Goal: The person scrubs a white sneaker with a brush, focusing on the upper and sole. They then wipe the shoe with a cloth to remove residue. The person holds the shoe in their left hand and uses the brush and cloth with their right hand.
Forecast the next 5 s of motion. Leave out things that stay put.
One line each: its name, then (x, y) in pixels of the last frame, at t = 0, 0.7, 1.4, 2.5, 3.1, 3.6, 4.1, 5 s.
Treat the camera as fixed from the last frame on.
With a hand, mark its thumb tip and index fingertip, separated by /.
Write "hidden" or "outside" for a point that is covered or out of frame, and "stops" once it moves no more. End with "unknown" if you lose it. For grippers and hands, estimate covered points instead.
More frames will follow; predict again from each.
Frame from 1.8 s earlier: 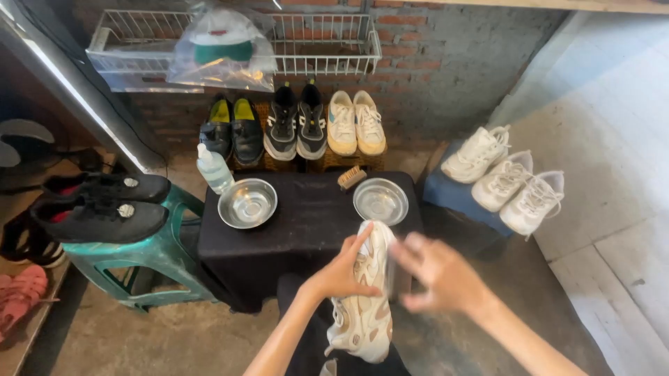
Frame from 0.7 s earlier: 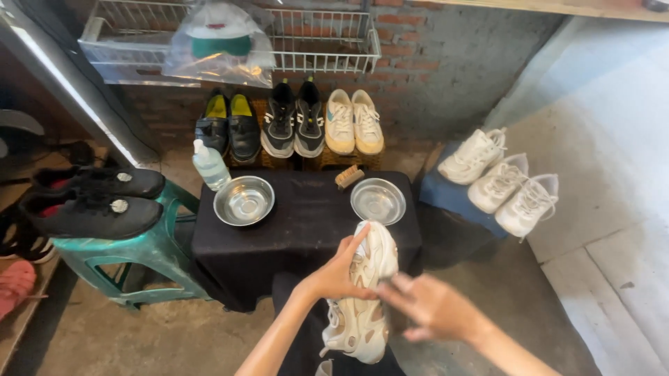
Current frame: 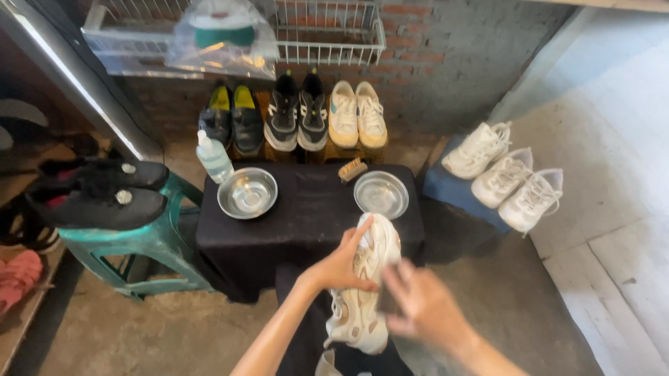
dark scrubbing brush: (390, 294) (407, 239) (409, 223) (409, 218) (406, 229) (407, 242) (397, 283) (402, 263)
left hand: (377, 291)/(369, 215) (385, 303)/(385, 227) (385, 307)/(389, 231) (385, 307)/(389, 228) (382, 300)/(380, 221) (381, 294)/(378, 219) (380, 290)/(372, 215) (378, 288)/(370, 214)
right hand: (384, 314)/(386, 270) (423, 275)/(386, 209) (425, 250)/(383, 195) (424, 242)/(387, 188) (419, 260)/(384, 197) (402, 269)/(403, 207) (404, 306)/(394, 257) (392, 284)/(411, 230)

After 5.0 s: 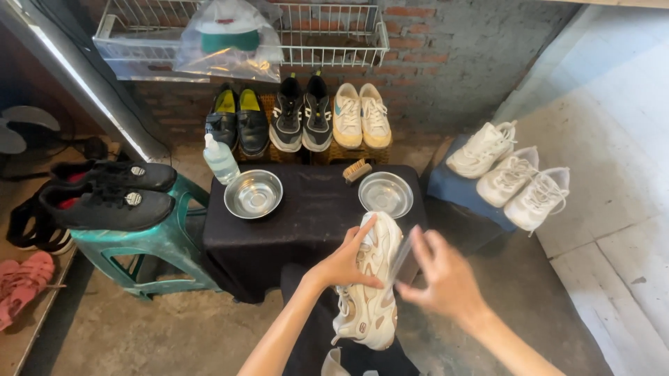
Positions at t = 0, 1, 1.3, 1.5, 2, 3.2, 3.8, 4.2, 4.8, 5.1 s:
dark scrubbing brush: (406, 262) (399, 294) (401, 284) (399, 301) (397, 300) (414, 213) (413, 235) (408, 260) (391, 294) (391, 300)
left hand: (382, 288)/(374, 214) (382, 287)/(373, 213) (384, 290)/(376, 214) (383, 288)/(377, 215) (382, 288)/(375, 214) (390, 300)/(391, 222) (389, 295)/(387, 218) (381, 286)/(374, 215) (379, 277)/(368, 211) (378, 277)/(366, 211)
right hand: (396, 284)/(415, 230) (406, 323)/(385, 272) (408, 308)/(392, 260) (401, 326)/(383, 278) (395, 326)/(383, 280) (423, 240)/(395, 184) (432, 261)/(390, 205) (410, 289)/(403, 231) (391, 319)/(380, 266) (391, 326)/(379, 273)

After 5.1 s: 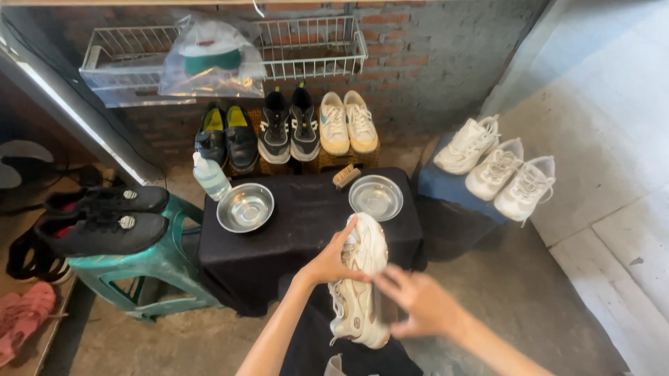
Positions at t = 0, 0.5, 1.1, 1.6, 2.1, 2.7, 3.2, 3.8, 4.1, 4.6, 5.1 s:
dark scrubbing brush: (386, 302) (381, 295) (378, 305) (382, 289) (390, 290) (386, 325) (386, 299) (384, 308) (383, 318) (381, 344) (381, 363)
left hand: (370, 279)/(355, 215) (366, 277)/(348, 212) (364, 264)/(347, 207) (362, 270)/(343, 210) (367, 276)/(351, 213) (369, 273)/(355, 211) stops
right hand: (388, 328)/(372, 276) (387, 328)/(364, 270) (383, 334)/(364, 274) (372, 319)/(373, 255) (380, 316)/(393, 256) (384, 357)/(375, 291) (376, 328)/(386, 268) (373, 333)/(389, 275) (374, 342)/(388, 290) (380, 359)/(380, 319) outside/(371, 346)

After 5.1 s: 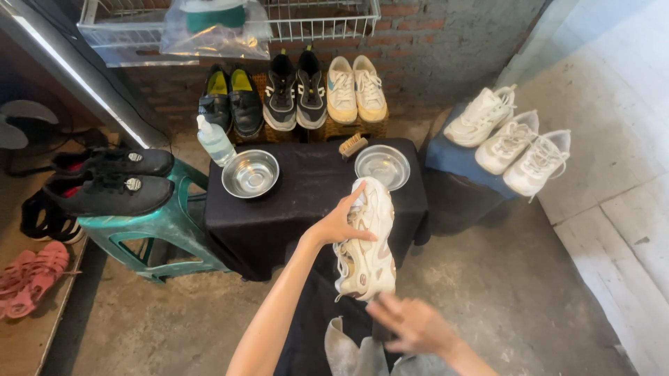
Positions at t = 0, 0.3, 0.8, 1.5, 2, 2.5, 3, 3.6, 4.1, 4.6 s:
white and beige sneaker: (368, 240) (369, 239) (369, 241) (372, 245) (372, 246) (374, 248) (375, 249) (381, 253) stops
dark scrubbing brush: (382, 325) (382, 317) (375, 318) (406, 269) (399, 249) (407, 240) (406, 252) (419, 189) (417, 183) (415, 183)
left hand: (375, 237)/(363, 182) (375, 236)/(365, 180) (375, 239)/(365, 182) (379, 245)/(372, 184) (382, 251)/(374, 186) (383, 259)/(378, 189) (384, 257)/(380, 189) (389, 269)/(394, 200) (393, 274)/(401, 205) (391, 272)/(398, 205)
right hand: (380, 349)/(372, 309) (381, 337)/(377, 299) (367, 344)/(361, 309) (394, 294)/(409, 242) (387, 276)/(405, 228) (403, 264)/(398, 214) (412, 279)/(393, 233) (427, 220)/(396, 155) (437, 212)/(387, 156) (431, 212)/(388, 148)

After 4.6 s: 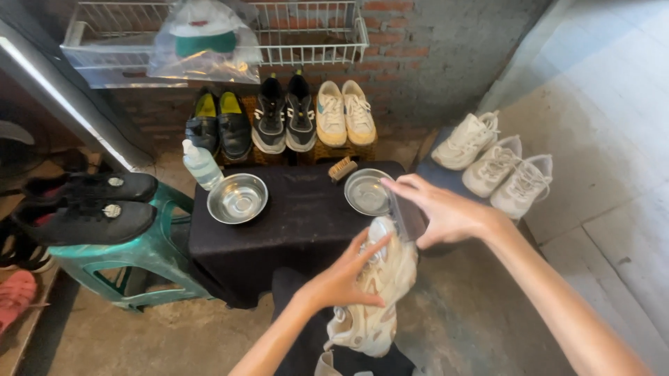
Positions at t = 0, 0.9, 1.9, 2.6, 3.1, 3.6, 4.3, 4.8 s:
white and beige sneaker: (376, 288) (370, 283) (368, 282) (366, 279) (369, 280) (367, 276) stops
dark scrubbing brush: (408, 215) (415, 241) (411, 232) (406, 264) (402, 263) (396, 275) (390, 299) (387, 294)
left hand: (384, 306)/(391, 236) (380, 302)/(381, 225) (378, 300)/(378, 223) (377, 292)/(375, 218) (381, 287)/(380, 218) (377, 279)/(371, 214) stops
right hand: (424, 245)/(381, 179) (428, 282)/(394, 213) (422, 271)/(395, 201) (412, 297)/(396, 234) (404, 287)/(394, 224) (392, 301)/(389, 243) (377, 321)/(381, 271) (372, 316)/(388, 264)

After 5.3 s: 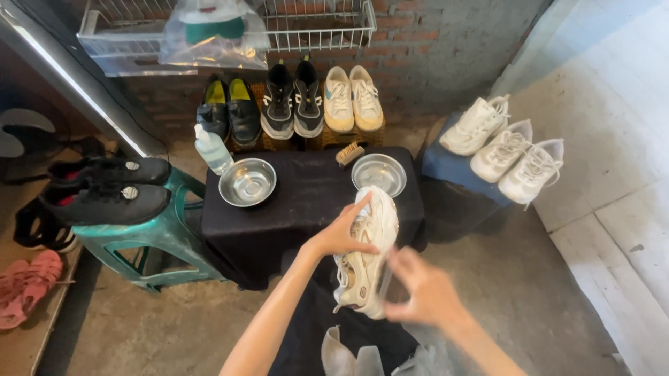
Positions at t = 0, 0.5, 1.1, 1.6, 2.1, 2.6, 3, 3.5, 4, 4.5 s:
dark scrubbing brush: (393, 284) (388, 297) (393, 281) (388, 281) (381, 331) (365, 343) (370, 331) (382, 332) (390, 324) (406, 279)
left hand: (377, 252)/(370, 191) (379, 252)/(374, 207) (378, 259)/(377, 218) (377, 256)/(375, 216) (375, 255)/(375, 216) (376, 255)/(378, 216) stops
right hand: (380, 305)/(386, 250) (375, 321)/(391, 263) (377, 301)/(394, 252) (372, 299)/(387, 251) (371, 351)/(366, 306) (354, 360)/(356, 315) (359, 349)/(364, 307) (370, 357)/(370, 309) (376, 338)/(382, 297) (385, 296)/(417, 250)

